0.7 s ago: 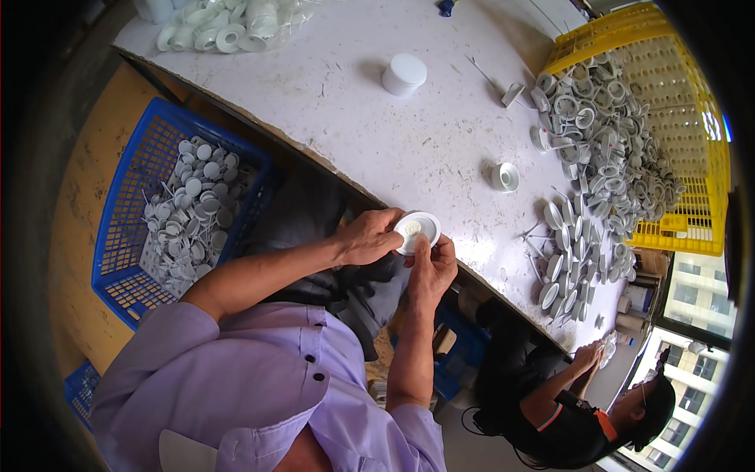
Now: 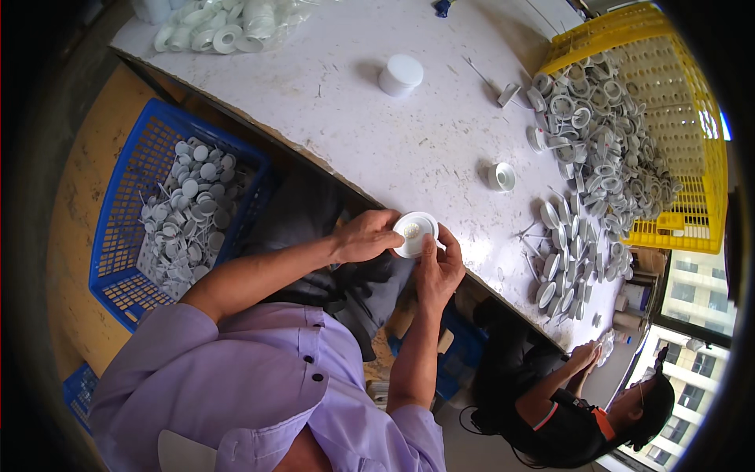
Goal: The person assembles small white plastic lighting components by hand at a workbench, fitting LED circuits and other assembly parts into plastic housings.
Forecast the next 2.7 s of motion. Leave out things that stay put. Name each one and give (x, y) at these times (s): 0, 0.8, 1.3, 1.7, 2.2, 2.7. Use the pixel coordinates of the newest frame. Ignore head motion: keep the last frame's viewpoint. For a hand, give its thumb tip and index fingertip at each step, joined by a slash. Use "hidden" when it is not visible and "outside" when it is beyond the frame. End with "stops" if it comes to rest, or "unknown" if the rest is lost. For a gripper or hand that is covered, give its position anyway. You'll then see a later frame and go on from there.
round white light housing with LED board and wire: (415, 234) (417, 234) (416, 233) (470, 240) (543, 243) (540, 241)
left hand: (404, 239)/(412, 231) (407, 234)/(408, 232) (403, 241)/(412, 233) (416, 249)/(424, 239) (407, 255)/(414, 249) (399, 263)/(407, 260)
right hand: (429, 238)/(437, 230) (425, 235)/(430, 236) (422, 251)/(456, 229) (453, 255)/(495, 232) (533, 243)/(552, 243) (555, 210)/(566, 212)

